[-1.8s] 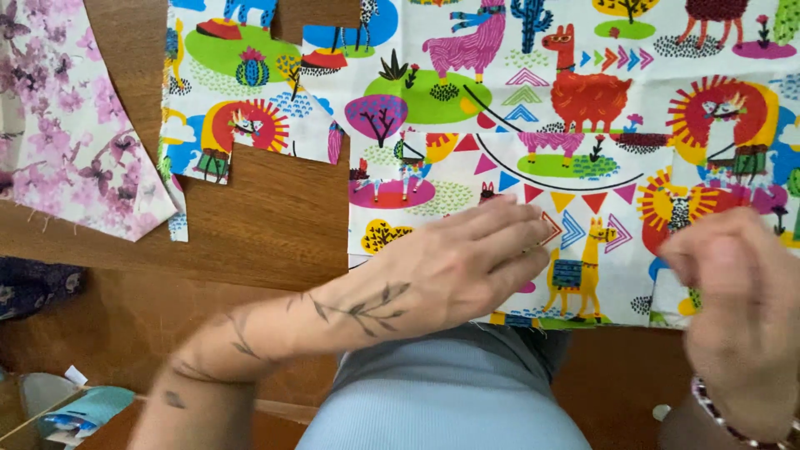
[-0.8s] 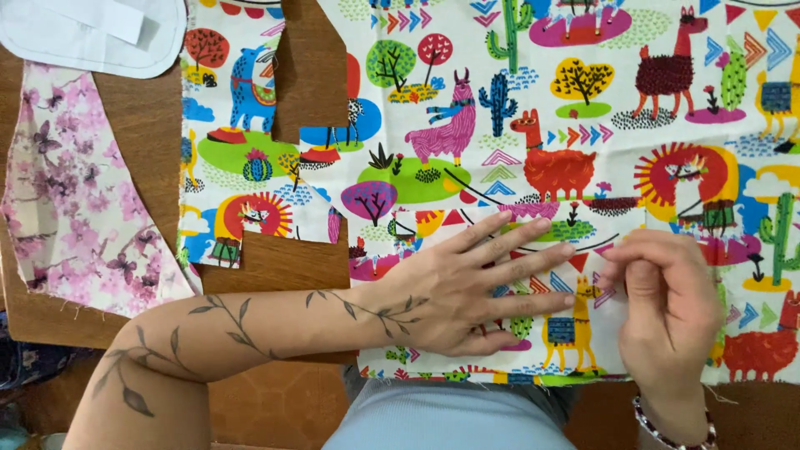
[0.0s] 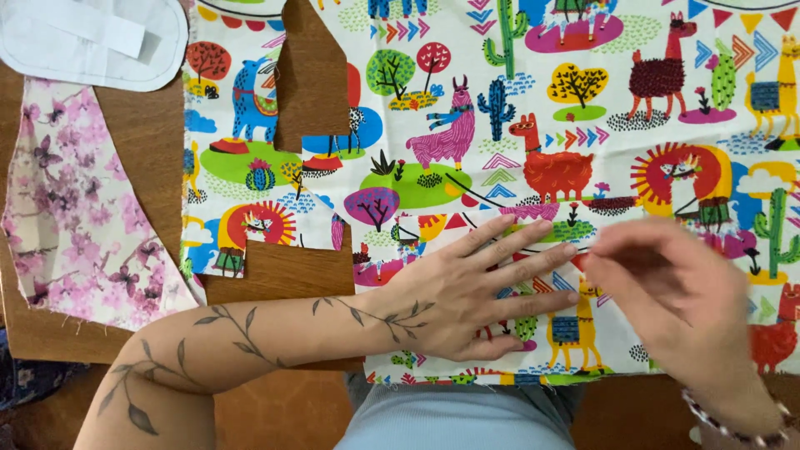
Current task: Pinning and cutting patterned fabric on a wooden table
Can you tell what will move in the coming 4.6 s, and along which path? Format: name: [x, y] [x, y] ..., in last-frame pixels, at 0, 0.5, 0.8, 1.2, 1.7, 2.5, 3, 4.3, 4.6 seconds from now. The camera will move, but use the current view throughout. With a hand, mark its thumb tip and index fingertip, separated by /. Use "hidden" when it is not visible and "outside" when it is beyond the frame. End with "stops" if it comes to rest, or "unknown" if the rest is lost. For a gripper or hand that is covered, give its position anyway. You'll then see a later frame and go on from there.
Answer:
left hand: [525, 343]/[576, 298] [528, 347]/[578, 302] [527, 355]/[581, 308] [526, 361]/[580, 308] [525, 354]/[572, 296] [405, 305]/[378, 262] [395, 306]/[391, 282] [423, 303]/[422, 271] [505, 337]/[518, 331]
right hand: [591, 261]/[600, 246] [581, 244]/[582, 241] [589, 238]/[590, 235] [593, 240]/[592, 230] [611, 242]/[612, 233] [665, 280]/[657, 275] [668, 277]/[654, 274] [668, 283]/[669, 277] [578, 305]/[581, 296]

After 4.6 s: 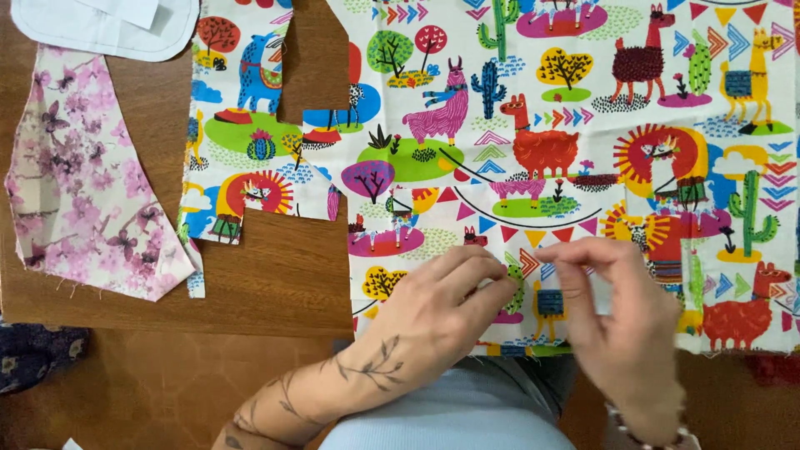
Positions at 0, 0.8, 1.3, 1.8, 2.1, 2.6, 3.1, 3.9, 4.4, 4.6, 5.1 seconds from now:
sewing pin: hidden hidden hidden hidden hidden hidden hidden [535, 204] [544, 196] [539, 198] [458, 201]
left hand: [495, 291]/[507, 286] [516, 296]/[524, 231] [534, 315]/[535, 230] [534, 316]/[536, 232] [536, 317]/[538, 232] [536, 317]/[538, 232] [535, 316]/[538, 232] [528, 319]/[530, 235] [528, 319]/[531, 235] [529, 319]/[531, 235] [525, 320]/[523, 239]
right hand: [564, 261]/[567, 254] [554, 233]/[553, 234] [559, 231]/[559, 235] [557, 230]/[559, 235] [557, 231]/[559, 236] [557, 232]/[559, 234] [604, 239]/[607, 239] [549, 215]/[542, 212] [559, 200]/[555, 198] [553, 204]/[550, 198] [465, 205]/[463, 208]

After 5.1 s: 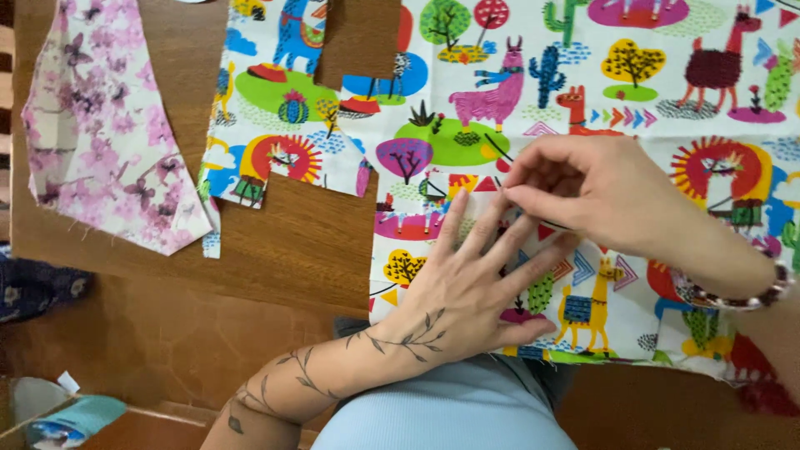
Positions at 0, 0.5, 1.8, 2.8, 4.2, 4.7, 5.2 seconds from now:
left hand: [555, 324]/[567, 240] [499, 291]/[464, 207] [510, 295]/[471, 235] [510, 309]/[457, 259] [491, 332]/[462, 230] [497, 328]/[461, 225] [555, 319]/[546, 249]
right hand: [510, 197]/[506, 200] [512, 205]/[513, 205] [494, 204]/[503, 194] [498, 203]/[525, 187] unknown

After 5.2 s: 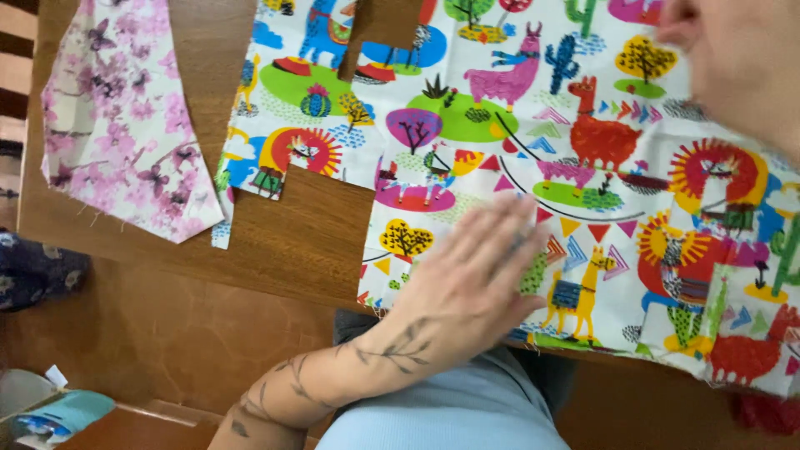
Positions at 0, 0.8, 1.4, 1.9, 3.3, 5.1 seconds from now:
sewing pin: hidden hidden hidden [670, 179] [642, 200] hidden
left hand: [545, 301]/[544, 229] [571, 243]/[599, 217] [595, 280]/[606, 201] [631, 284]/[643, 207] [613, 239]/[618, 215] [611, 310]/[656, 210]
right hand: [657, 36]/[662, 44] [718, 76]/[703, 76] [664, 203]/[653, 204] [685, 185]/[676, 180] [653, 206]/[653, 209] [718, 131]/[711, 121]

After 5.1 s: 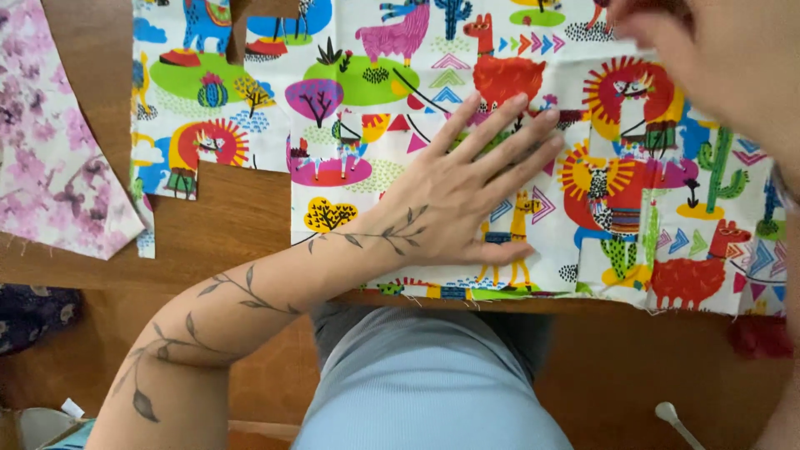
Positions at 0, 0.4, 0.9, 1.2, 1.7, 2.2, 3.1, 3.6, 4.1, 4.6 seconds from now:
sewing pin: hidden [575, 285] [572, 286] [567, 284] [559, 282] [561, 281] hidden hidden hidden hidden
left hand: [539, 255]/[565, 143] [535, 264]/[535, 255] [500, 308]/[558, 290] [490, 323]/[556, 293] [474, 355]/[558, 295] [471, 364]/[558, 308] [480, 368]/[560, 282] [469, 280]/[521, 243] [425, 316]/[480, 265] [431, 325]/[484, 263]
right hand: [620, 49]/[613, 40] [588, 289]/[589, 287] [589, 301]/[588, 297] [585, 297]/[585, 294] [573, 286]/[573, 289] [563, 291]/[592, 264] unknown

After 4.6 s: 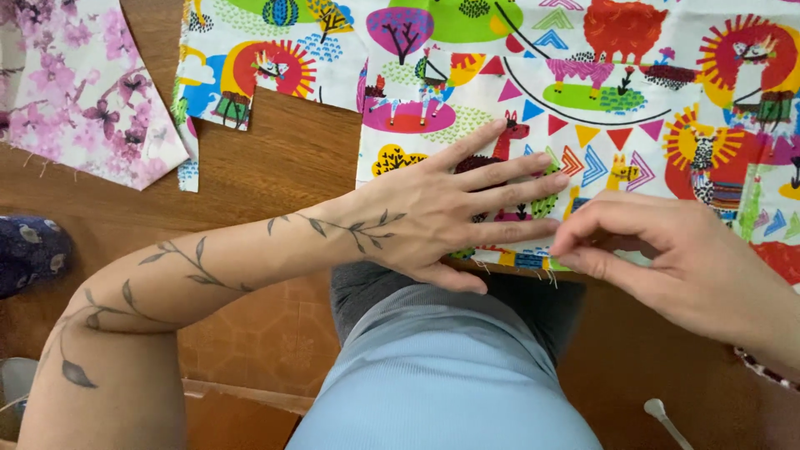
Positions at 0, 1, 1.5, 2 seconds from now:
sewing pin: [549, 256] [480, 243] [472, 240] [473, 240]
left hand: [491, 292]/[562, 228] [423, 287]/[435, 241] [426, 282]/[440, 238] [426, 275]/[438, 238]
right hand: [564, 257]/[557, 262] [495, 251]/[491, 246] [485, 248]/[486, 243] [484, 241]/[485, 238]

